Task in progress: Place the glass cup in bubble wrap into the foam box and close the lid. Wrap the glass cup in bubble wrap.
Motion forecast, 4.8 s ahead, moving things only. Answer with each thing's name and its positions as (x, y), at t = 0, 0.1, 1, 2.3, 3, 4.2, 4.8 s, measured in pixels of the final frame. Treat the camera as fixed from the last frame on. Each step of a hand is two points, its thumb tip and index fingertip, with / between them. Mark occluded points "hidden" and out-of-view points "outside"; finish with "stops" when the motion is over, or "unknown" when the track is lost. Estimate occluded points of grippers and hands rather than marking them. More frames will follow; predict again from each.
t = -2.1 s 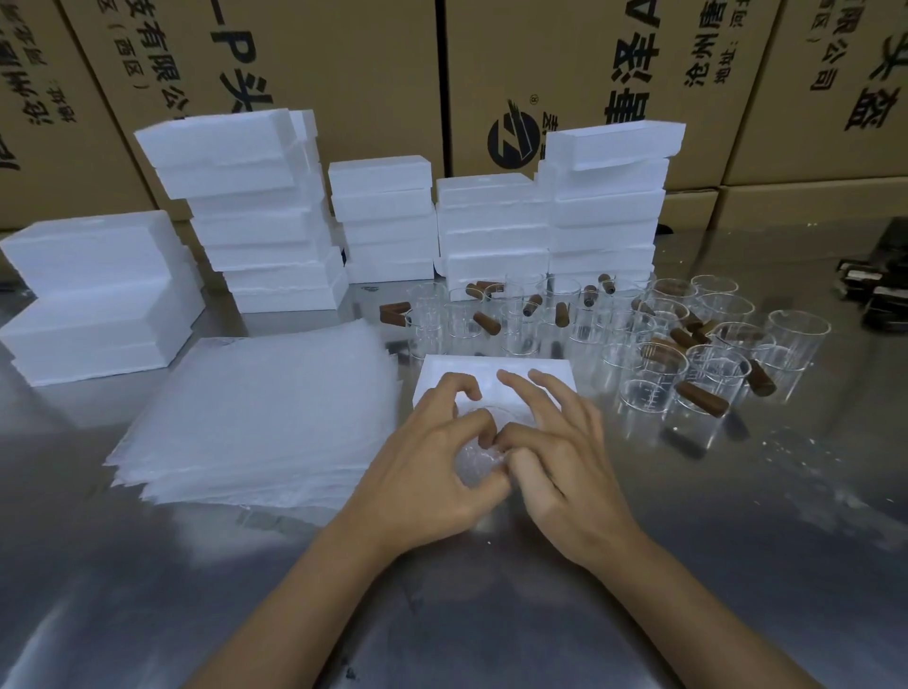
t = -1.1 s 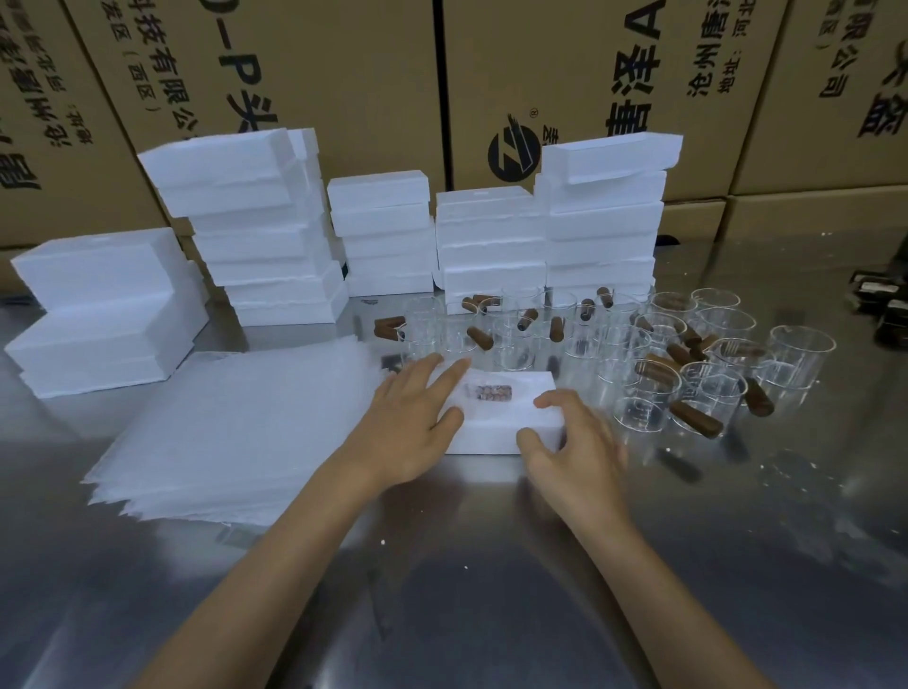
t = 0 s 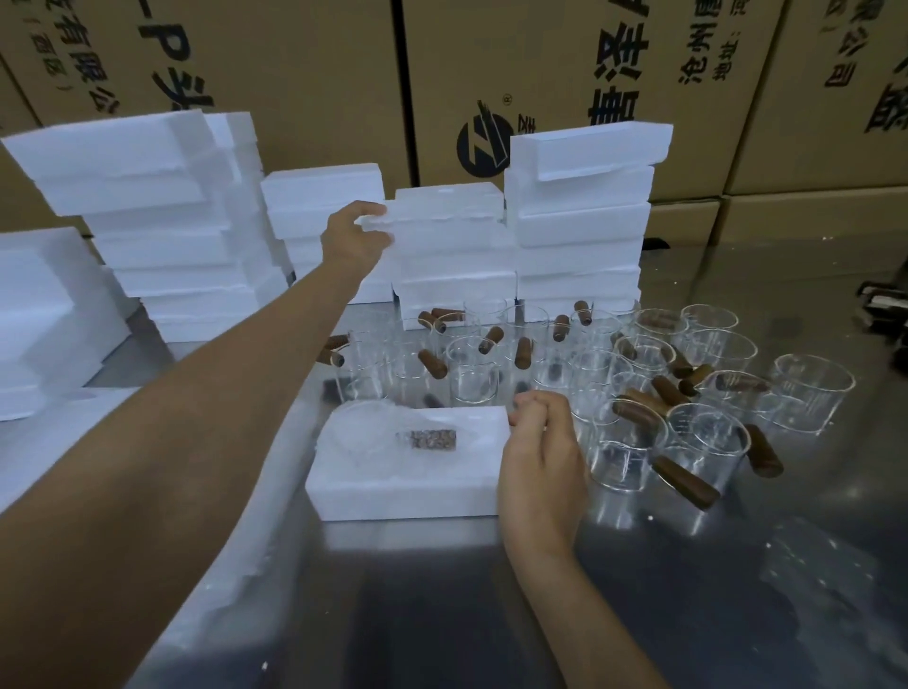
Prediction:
white foam box base: (411, 476) (411, 476) (411, 476) outside outside hidden outside
white foam box lid: (447, 205) (419, 215) (386, 433) outside outside hidden outside
white foam box base: (111, 143) (111, 143) (111, 143) (111, 143) (111, 143) (115, 138) (107, 102)
left hand: (391, 239)/(387, 218) (373, 237)/(365, 217) (331, 448)/(333, 417) outside outside (109, 171)/(97, 116) (133, 143)/(148, 122)
right hand: (537, 408)/(512, 406) (539, 409)/(512, 405) (481, 415)/(485, 384) (462, 431)/(492, 373) (470, 417)/(472, 388) (467, 429)/(457, 425) (476, 421)/(464, 418)

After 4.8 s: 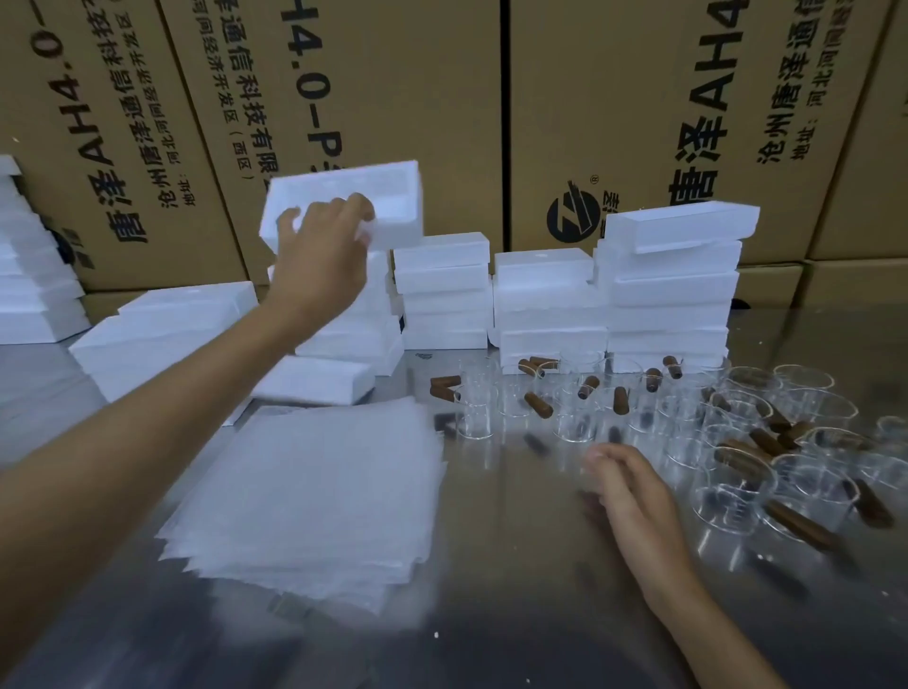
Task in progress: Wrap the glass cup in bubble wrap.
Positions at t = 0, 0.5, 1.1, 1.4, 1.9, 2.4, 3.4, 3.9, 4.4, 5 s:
white foam box base: (345, 207) (533, 507) (503, 511) stops
glass cup with wooden handle: (576, 412) (576, 412) (576, 412) (556, 410) (534, 385) (484, 412) (500, 406) (480, 417) (466, 425) (531, 529)
bubble wrap sheet: (312, 486) (312, 486) (312, 486) (312, 486) (309, 470) (403, 442) (489, 417) (504, 435) (491, 397) (549, 490)
left hand: (353, 233)/(361, 218) (562, 517)/(574, 488) (395, 436)/(376, 441) (401, 471)/(368, 473) (382, 422)/(384, 438) (409, 403)/(420, 418) (452, 381)/(443, 350) (497, 418)/(485, 392) (449, 380)/(479, 368) (555, 539)/(541, 482)
right hand: (595, 454)/(584, 451) (635, 444)/(625, 434) (563, 413)/(559, 406) (515, 397)/(534, 400) (543, 384)/(557, 361) (524, 423)/(523, 427) (523, 438)/(499, 431) (515, 444)/(495, 449) (478, 465)/(475, 451) (552, 497)/(553, 495)

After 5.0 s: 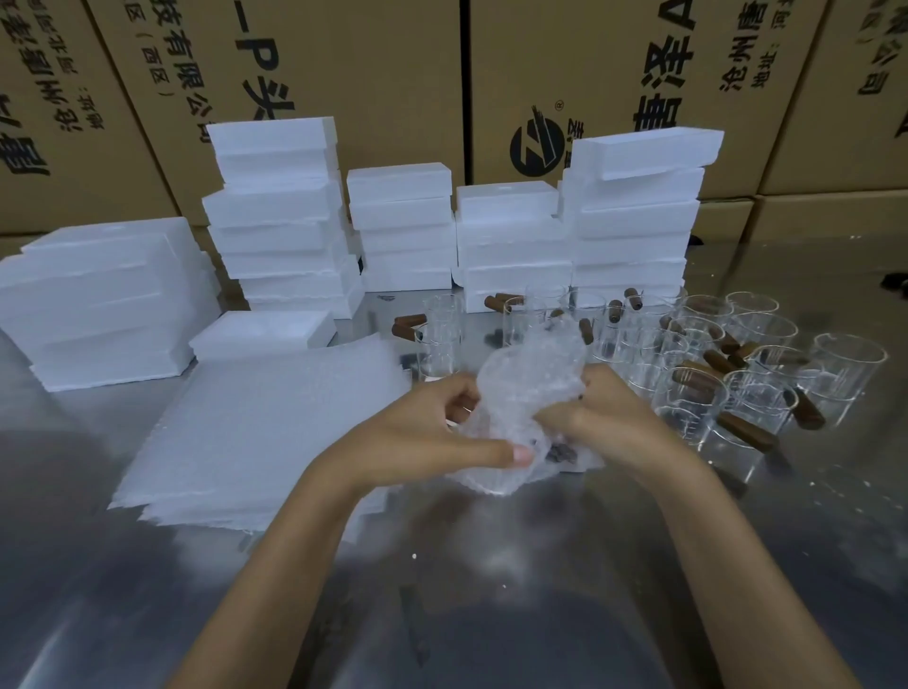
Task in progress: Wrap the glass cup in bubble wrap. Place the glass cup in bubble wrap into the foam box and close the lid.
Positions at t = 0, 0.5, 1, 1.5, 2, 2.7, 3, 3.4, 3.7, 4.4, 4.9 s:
white foam box base: (481, 427) (481, 427) (481, 427) (481, 427) (481, 427) (523, 410) (508, 409) (494, 418) stops
glass cup with wooden handle: (504, 452) (492, 451) (491, 453) (495, 453) (501, 447) (483, 375) (484, 373) (475, 378) (475, 378) hidden hidden
bubble wrap sheet: (522, 412) (499, 417) (491, 445) (498, 449) (509, 444) (489, 375) (490, 373) (481, 378) (481, 378) hidden hidden
white foam box lid: (514, 233) (514, 233) (514, 233) (514, 233) (514, 233) (514, 233) (514, 233) (514, 233) (514, 235) (514, 353) (505, 366)
left hand: (530, 455)/(513, 406) (494, 423)/(494, 401) (500, 433)/(492, 403) (487, 411)/(490, 431) (532, 476)/(498, 463) (485, 385)/(497, 348) (511, 364)/(502, 325) (496, 262)/(472, 216) (487, 256)/(474, 238) (451, 366)/(451, 339) (446, 380)/(450, 347)
right hand: (524, 420)/(526, 417) (508, 422)/(511, 397) (493, 421)/(491, 459) (521, 401)/(518, 442) (553, 362)/(533, 352) (558, 400)/(553, 362) (563, 392)/(555, 362) (599, 359)/(587, 353) (606, 359)/(589, 355) (620, 360)/(592, 356) (561, 358)/(571, 334)

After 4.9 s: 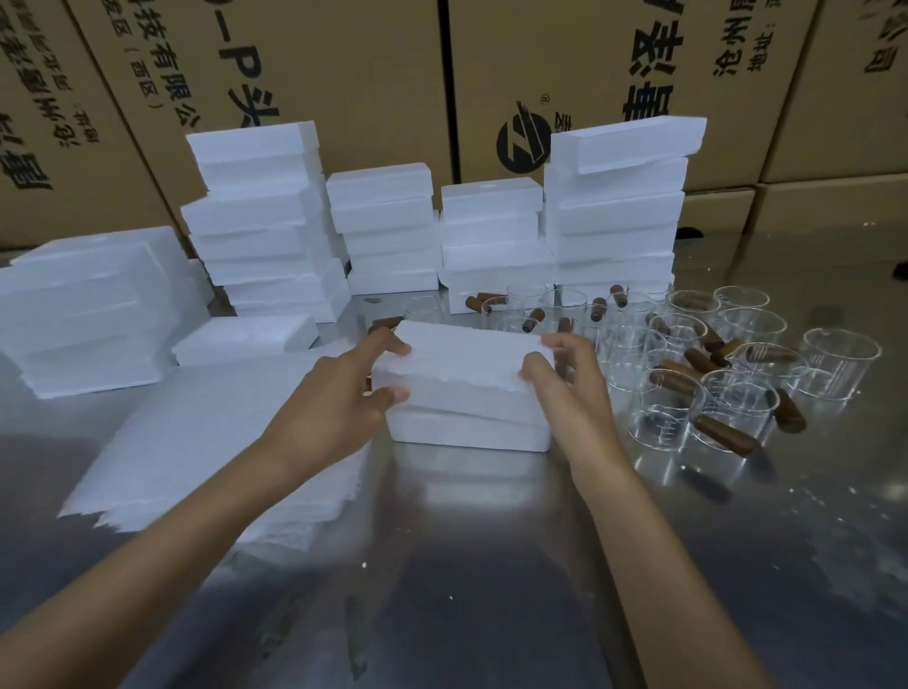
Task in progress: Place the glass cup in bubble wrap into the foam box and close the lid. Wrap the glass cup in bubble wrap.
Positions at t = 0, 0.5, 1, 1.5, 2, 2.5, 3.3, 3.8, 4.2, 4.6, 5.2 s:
white foam box base: (468, 426) (472, 425) (448, 342) (65, 339) (67, 402) (102, 362) (94, 365) stops
white foam box lid: (461, 369) (465, 374) (450, 288) (19, 291) (35, 367) (81, 330) stops
white foam box base: (244, 338) (244, 338) (244, 338) (244, 338) (244, 338) (244, 338) (273, 301) (439, 385) (458, 417) (439, 429) (439, 429)
left hand: (407, 384)/(409, 351) (427, 401)/(415, 357) (455, 310)/(374, 286) (54, 291)/(20, 363) (56, 359)/(21, 408) (134, 359)/(114, 367) (318, 298)/(297, 303) (576, 411)/(524, 385) (561, 442)/(522, 409) (351, 344)/(358, 342) (327, 389)/(325, 399)
right hand: (524, 360)/(535, 335) (527, 363)/(538, 347) (524, 335)/(536, 317) (521, 330)/(518, 327) (528, 335)/(516, 339) (513, 348)/(497, 360) (509, 371)/(496, 382) (584, 344)/(562, 351) (614, 338)/(600, 330) (657, 356)/(641, 344) (671, 423)/(677, 453)

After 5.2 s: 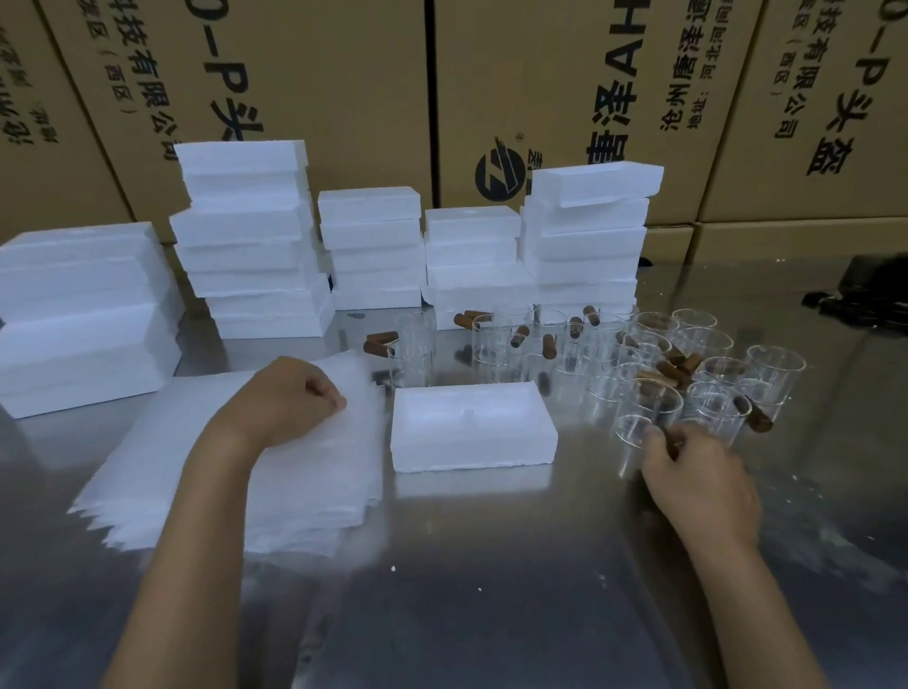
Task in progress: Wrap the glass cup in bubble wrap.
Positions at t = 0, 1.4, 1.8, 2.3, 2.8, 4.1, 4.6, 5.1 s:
glass cup with wooden handle: (648, 413) (481, 351) (462, 352) (454, 375) (435, 358) (498, 466) stops
bubble wrap sheet: (248, 440) (460, 330) (452, 365) (476, 389) (456, 343) (518, 418) (496, 453) (500, 464)
left hand: (340, 400)/(338, 410) (421, 331)/(430, 314) (425, 335)/(420, 323) (489, 371)/(456, 347) (436, 329)/(440, 307) (483, 381)/(480, 404) (481, 407)/(484, 410) (490, 441)/(467, 476)
right hand: (655, 425)/(659, 451) (521, 383)/(497, 387) (507, 385)/(479, 390) (488, 410)/(465, 384) (562, 369)/(548, 348) (529, 362)/(538, 349) (496, 417)/(515, 449) (528, 399)/(498, 433)

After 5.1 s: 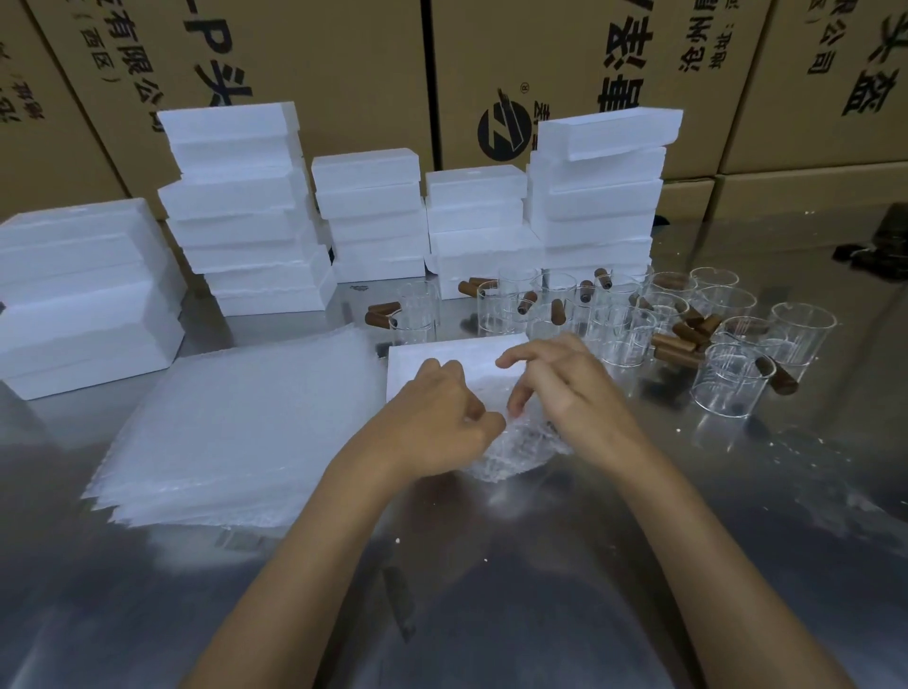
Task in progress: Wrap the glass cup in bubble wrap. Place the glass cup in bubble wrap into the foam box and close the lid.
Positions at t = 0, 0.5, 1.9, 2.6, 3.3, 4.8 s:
white foam box base: (461, 372) (461, 372) (473, 399) (475, 398) (475, 398) (476, 413)
glass cup with wooden handle: (497, 440) (508, 436) (450, 363) (450, 363) (450, 363) hidden
bubble wrap sheet: (504, 433) (520, 429) (455, 363) (455, 363) (455, 363) hidden
white foam box lid: (230, 193) (230, 193) (230, 193) (240, 184) (460, 223) (471, 354)
left hand: (494, 411)/(472, 446) (542, 412)/(503, 441) (456, 314)/(434, 295) (301, 213)/(275, 181) (398, 234)/(400, 236) (409, 345)/(393, 322)
right hand: (533, 365)/(502, 402) (576, 333)/(542, 369) (501, 382)/(520, 389) (535, 348)/(535, 355) (563, 318)/(556, 315) (540, 341)/(535, 336)

